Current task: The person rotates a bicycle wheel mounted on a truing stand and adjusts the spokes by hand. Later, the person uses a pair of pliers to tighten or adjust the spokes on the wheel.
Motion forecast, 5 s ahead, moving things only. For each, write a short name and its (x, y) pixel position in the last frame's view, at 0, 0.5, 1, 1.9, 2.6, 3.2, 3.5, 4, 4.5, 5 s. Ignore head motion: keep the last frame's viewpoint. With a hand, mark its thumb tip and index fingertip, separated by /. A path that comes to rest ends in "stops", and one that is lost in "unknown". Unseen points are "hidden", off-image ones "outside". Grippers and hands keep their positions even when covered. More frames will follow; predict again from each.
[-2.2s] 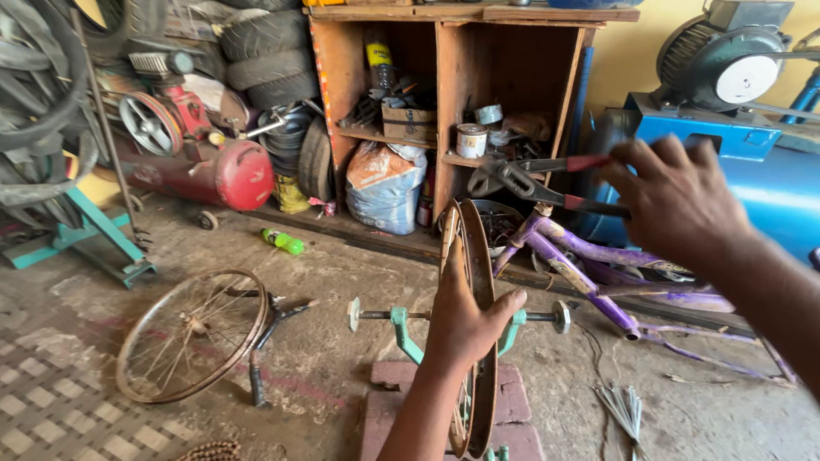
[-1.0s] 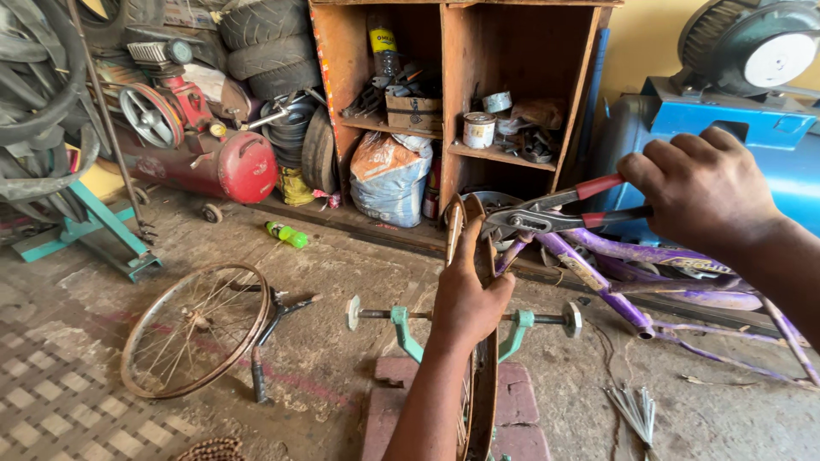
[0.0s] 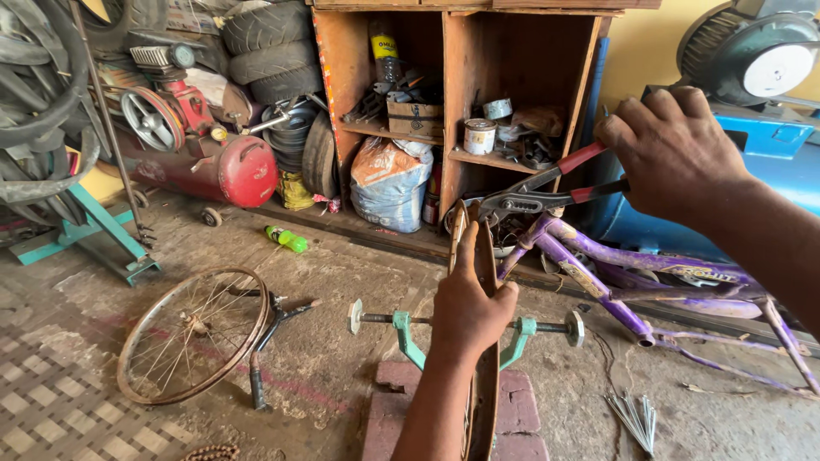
red-handled pliers: (556, 186) (560, 197) (557, 184) (588, 192) (586, 161) (592, 163) (592, 161) (593, 165) (577, 173) (558, 177)
left hand: (507, 286)/(464, 218) (500, 291)/(452, 225) (504, 291)/(453, 223) (461, 314)/(464, 315) (464, 336)/(451, 344) (465, 314)/(467, 311) (461, 322)/(452, 331) (471, 320)/(468, 322) (512, 304)/(453, 248) (518, 298)/(449, 226)
right hand: (635, 164)/(616, 133) (623, 199)/(619, 158) (620, 157)/(611, 137) (673, 162)/(646, 119) (660, 194)/(687, 128) (671, 189)/(694, 136) (669, 190)/(692, 129) (670, 191)/(689, 127) (652, 171)/(631, 156) (626, 153)/(603, 133)

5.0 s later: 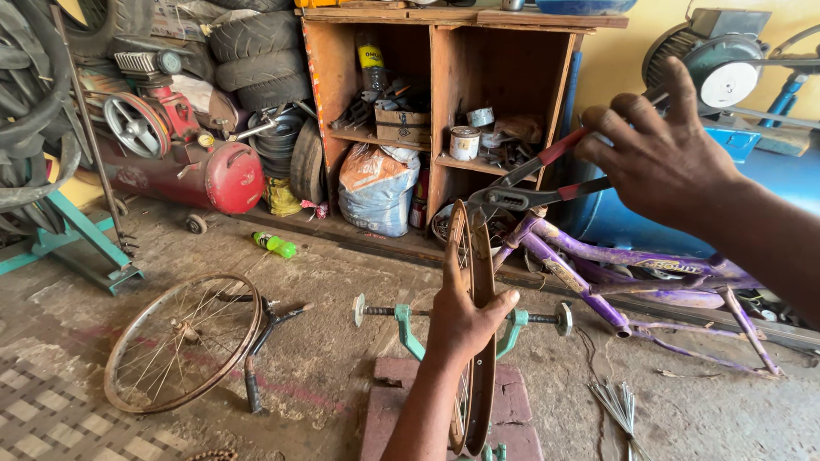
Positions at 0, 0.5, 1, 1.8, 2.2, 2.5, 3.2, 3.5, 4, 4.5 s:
red-handled pliers: (545, 179) (525, 187) (534, 196) (532, 194) (517, 176) (517, 178) (518, 183) (529, 195) (520, 179) (530, 191)
left hand: (513, 289)/(448, 225) (497, 291)/(445, 220) (493, 289)/(447, 223) (490, 287)/(446, 219) (498, 284)/(444, 220) (498, 285)/(442, 222) (499, 286)/(445, 230) (495, 284)/(451, 217) (512, 285)/(457, 231) (494, 297)/(451, 236)
right hand: (604, 157)/(583, 140) (590, 154)/(565, 140) (596, 149)/(578, 146) (592, 161)/(578, 148) (568, 133)/(548, 114) (571, 134)/(544, 113) (567, 133)/(540, 113) (586, 157)/(578, 143) (577, 138)/(548, 106) (598, 165)/(579, 139)

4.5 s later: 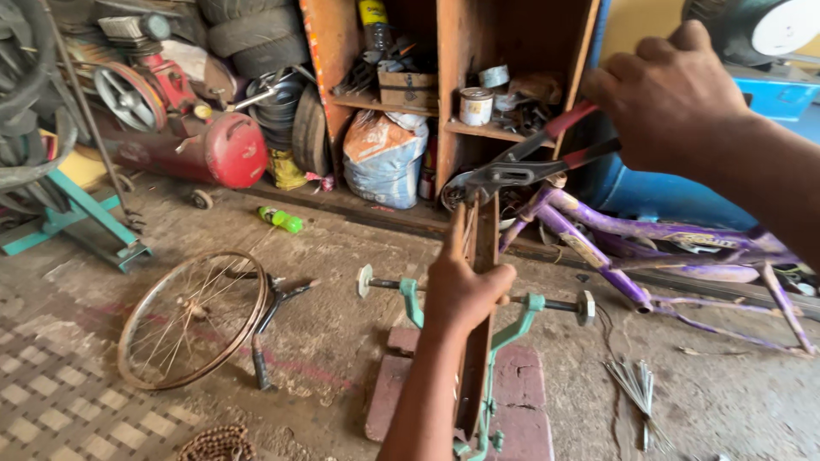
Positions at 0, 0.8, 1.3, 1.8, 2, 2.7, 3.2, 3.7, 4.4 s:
red-handled pliers: (545, 154) (544, 142) (537, 133) (540, 151) (545, 151) (542, 146) (549, 151) (622, 32) (541, 170)
left hand: (502, 274)/(455, 206) (507, 260)/(499, 257) (533, 303)/(473, 219) (521, 266)/(445, 218) (528, 294)/(485, 246) (501, 290)/(479, 259) (501, 293)/(476, 255) (453, 258)/(448, 253) (461, 329)/(462, 339)
right hand: (626, 120)/(604, 89) (608, 101)/(588, 75) (596, 99)/(577, 50) (612, 108)/(580, 58) (614, 108)/(585, 63) (614, 104)/(587, 64) (616, 109)/(596, 86) (610, 155)/(668, 89) (511, 245)/(515, 235)

